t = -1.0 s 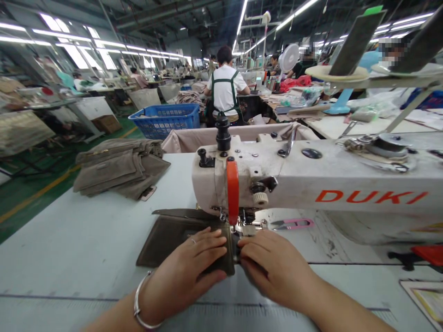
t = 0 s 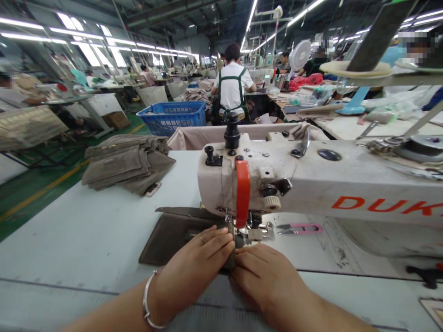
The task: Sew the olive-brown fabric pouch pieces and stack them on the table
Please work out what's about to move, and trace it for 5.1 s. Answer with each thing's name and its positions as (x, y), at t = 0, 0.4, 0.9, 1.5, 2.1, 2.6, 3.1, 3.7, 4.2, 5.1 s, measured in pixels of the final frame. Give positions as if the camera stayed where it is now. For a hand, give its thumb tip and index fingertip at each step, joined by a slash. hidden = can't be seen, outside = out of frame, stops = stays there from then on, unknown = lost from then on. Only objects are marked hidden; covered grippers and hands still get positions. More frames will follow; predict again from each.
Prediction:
olive-brown fabric pouch: (186, 236) (185, 225) (191, 221) (189, 219) (190, 217) (192, 202) (192, 200) (197, 279) (195, 265) (204, 281)
left hand: (220, 256)/(239, 248) (221, 242)/(235, 236) (225, 255)/(235, 251) (225, 250)/(233, 249) (227, 252)/(234, 254) (227, 229)/(232, 231) (226, 222)/(231, 224) (211, 237)/(216, 227) (184, 259)/(190, 280) outside
right hand: (235, 273)/(234, 278) (234, 270)/(226, 269) (245, 268)/(233, 265) (247, 266)/(234, 259) (250, 268)/(229, 254) (243, 253)/(233, 236) (242, 253)/(233, 236) (245, 256)/(232, 240) (236, 252)/(235, 246) outside

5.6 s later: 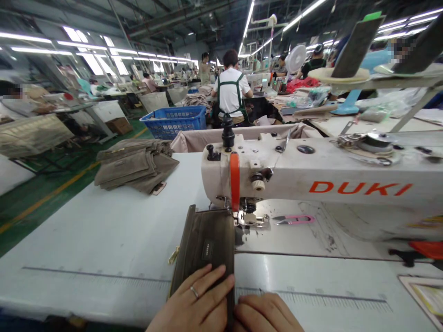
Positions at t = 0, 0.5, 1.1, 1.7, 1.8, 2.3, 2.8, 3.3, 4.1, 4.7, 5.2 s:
olive-brown fabric pouch: (206, 255) (208, 242) (208, 243) (209, 228) (209, 224) (207, 210) (204, 192) (205, 191) (191, 247) (193, 238) (197, 215)
left hand: (225, 310)/(228, 303) (220, 297)/(231, 291) (219, 302)/(229, 302) unknown

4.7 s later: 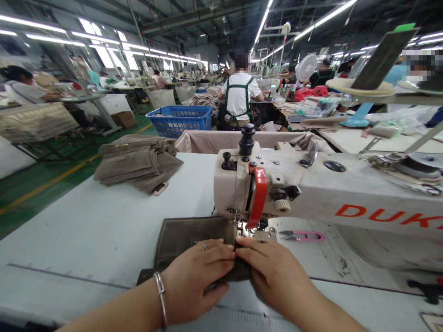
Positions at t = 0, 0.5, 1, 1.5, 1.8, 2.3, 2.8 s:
olive-brown fabric pouch: (194, 247) (199, 221) (198, 219) (201, 206) (197, 215) (198, 209) (198, 208)
left hand: (225, 284)/(240, 269) (228, 253)/(238, 242) (232, 243)/(238, 243) (227, 239)/(233, 237) (234, 242)/(237, 242) (232, 232)/(235, 233) (232, 231)/(235, 232)
right hand: (254, 262)/(234, 253) (254, 257)/(235, 236) (253, 257)/(236, 241) (254, 239)/(259, 250) (247, 248)/(238, 245) (247, 239)/(238, 237) (247, 238)/(239, 238)

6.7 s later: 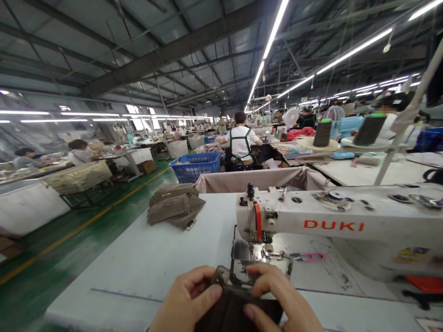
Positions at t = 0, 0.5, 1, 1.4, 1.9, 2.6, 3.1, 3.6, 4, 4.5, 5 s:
olive-brown fabric pouch: (235, 307) (239, 320) (202, 321) (217, 260) (222, 256) (223, 258) (222, 256) (224, 254) (225, 252) (223, 247) (226, 240)
left hand: (223, 288)/(226, 281) (223, 296)/(223, 289) (231, 285)/(228, 286) (246, 243)/(247, 243) (246, 264)/(256, 255) (247, 264)/(256, 257) (246, 263)/(255, 257) (247, 278)/(256, 271) (248, 270)/(258, 264) (251, 270)/(262, 268) (251, 266)/(257, 266)
right hand: (253, 306)/(254, 303) (263, 304)/(260, 315) unknown

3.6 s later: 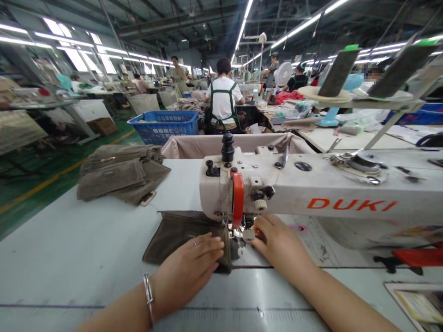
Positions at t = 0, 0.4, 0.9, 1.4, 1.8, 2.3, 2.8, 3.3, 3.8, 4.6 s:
olive-brown fabric pouch: (187, 238) (187, 237) (187, 229) (191, 219) (189, 220) (190, 219) (191, 204) (190, 204) (184, 270) (196, 283)
left hand: (215, 264)/(228, 254) (217, 257)/(230, 248) (222, 252)/(235, 249) (221, 250)/(229, 248) (224, 253)/(230, 250) (222, 253)/(229, 253) (223, 230)/(224, 233) (222, 228)/(225, 229) (223, 244)/(227, 242) (175, 271)/(185, 286)
right hand: (258, 240)/(257, 237) (239, 281)/(225, 279) (235, 274)/(221, 270) (239, 269)/(225, 259) (242, 269)/(227, 261) (245, 265)/(226, 253) (239, 256)/(227, 241) (239, 257)/(227, 240) (242, 259)/(225, 240) (229, 271)/(230, 266)

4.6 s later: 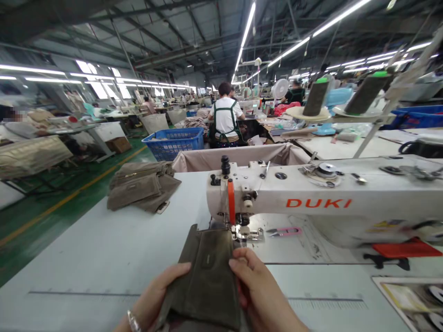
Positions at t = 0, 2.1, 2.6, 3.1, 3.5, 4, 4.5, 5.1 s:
olive-brown fabric pouch: (206, 275) (210, 266) (210, 250) (210, 235) (209, 224) (207, 209) (197, 219) (199, 259)
left hand: (189, 265)/(197, 279) (224, 312)/(236, 283) unknown

